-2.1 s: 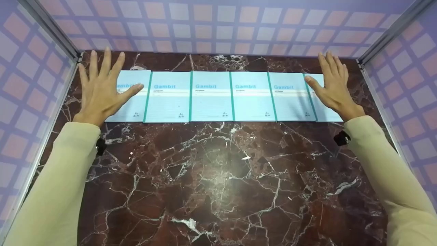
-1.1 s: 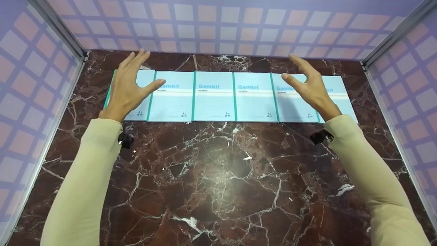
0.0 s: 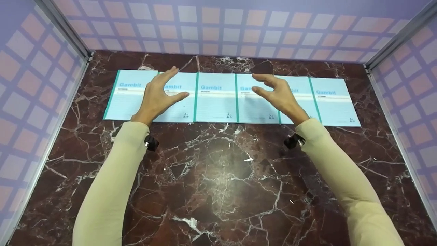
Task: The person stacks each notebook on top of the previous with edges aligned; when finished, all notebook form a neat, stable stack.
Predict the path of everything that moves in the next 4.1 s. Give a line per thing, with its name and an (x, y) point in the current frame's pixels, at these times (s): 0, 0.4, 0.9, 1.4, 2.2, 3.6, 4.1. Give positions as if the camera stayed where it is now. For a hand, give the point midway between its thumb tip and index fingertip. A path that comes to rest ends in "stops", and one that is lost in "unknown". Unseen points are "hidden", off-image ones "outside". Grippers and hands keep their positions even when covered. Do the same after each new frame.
light blue Gambit notebook: (216, 97) (216, 97) (216, 97) (216, 97) (216, 98) (216, 107) (216, 108)
left hand: (182, 80) (188, 84) (194, 92) (200, 102) (200, 106) (200, 116) (199, 119)
right hand: (250, 80) (243, 85) (238, 92) (230, 103) (227, 108) (228, 117) (229, 119)

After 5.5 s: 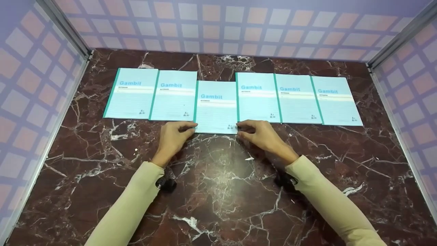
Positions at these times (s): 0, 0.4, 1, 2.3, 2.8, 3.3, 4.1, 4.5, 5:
light blue Gambit notebook: (216, 107) (215, 106) (217, 103) (221, 97) (228, 93) (239, 93) (251, 94) (256, 95) (258, 96)
left hand: (194, 124) (192, 120) (192, 114) (198, 114) (206, 111) (217, 109) (231, 110) (236, 111) (238, 111)
right hand: (235, 127) (236, 126) (238, 117) (239, 111) (248, 106) (259, 106) (270, 106) (276, 106) (277, 108)

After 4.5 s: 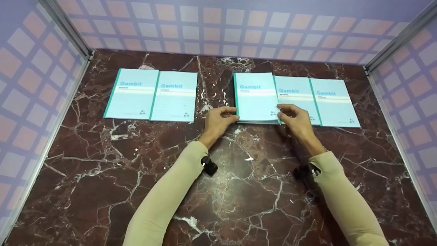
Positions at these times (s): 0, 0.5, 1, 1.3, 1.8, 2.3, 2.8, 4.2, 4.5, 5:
light blue Gambit notebook: (256, 96) (258, 97) (257, 97) (257, 97) (257, 98) (256, 97) (250, 100) (238, 99) (235, 99) (234, 98)
left hand: (236, 111) (238, 112) (236, 110) (236, 111) (238, 108) (237, 108) (228, 111) (218, 115) (216, 115) (208, 110)
right hand: (275, 108) (276, 110) (275, 111) (274, 112) (274, 113) (274, 113) (266, 115) (254, 117) (251, 117) (244, 108)

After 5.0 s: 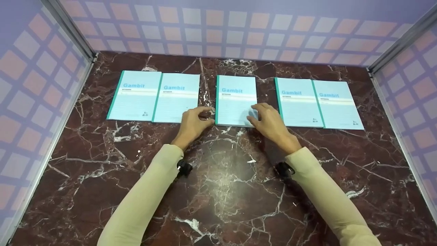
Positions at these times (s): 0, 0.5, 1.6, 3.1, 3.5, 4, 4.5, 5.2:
light blue Gambit notebook: (176, 98) (176, 98) (177, 98) (178, 97) (179, 97) (180, 95) (185, 96) (198, 90)
left hand: (211, 112) (186, 106) (158, 108) (157, 106) (157, 105) (156, 101) (159, 103) (174, 102)
right hand: (246, 110) (220, 106) (194, 110) (196, 117) (197, 113) (201, 106) (203, 107) (218, 103)

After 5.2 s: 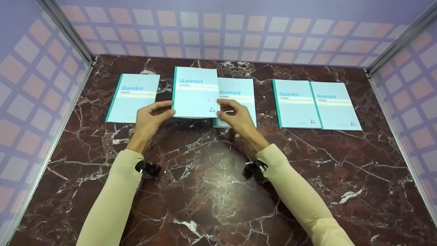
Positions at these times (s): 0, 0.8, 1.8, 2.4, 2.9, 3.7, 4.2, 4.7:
light blue Gambit notebook: (195, 92) (223, 93) (235, 99) stops
left hand: (172, 104) (201, 106) (215, 112) (215, 114) (215, 118) stops
right hand: (216, 105) (241, 107) (252, 111) (251, 116) stops

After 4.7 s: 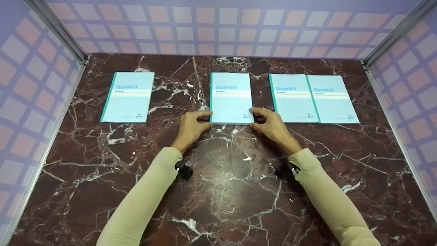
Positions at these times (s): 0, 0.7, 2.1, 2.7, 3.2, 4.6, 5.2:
light blue Gambit notebook: (294, 98) (294, 98) (293, 98) (293, 98) (292, 99) (289, 100) (277, 92)
left hand: (211, 116) (225, 105) (273, 111) (276, 112) (275, 111) (271, 107) (258, 103)
right hand: (249, 115) (265, 108) (309, 112) (307, 113) (306, 115) (308, 112) (295, 105)

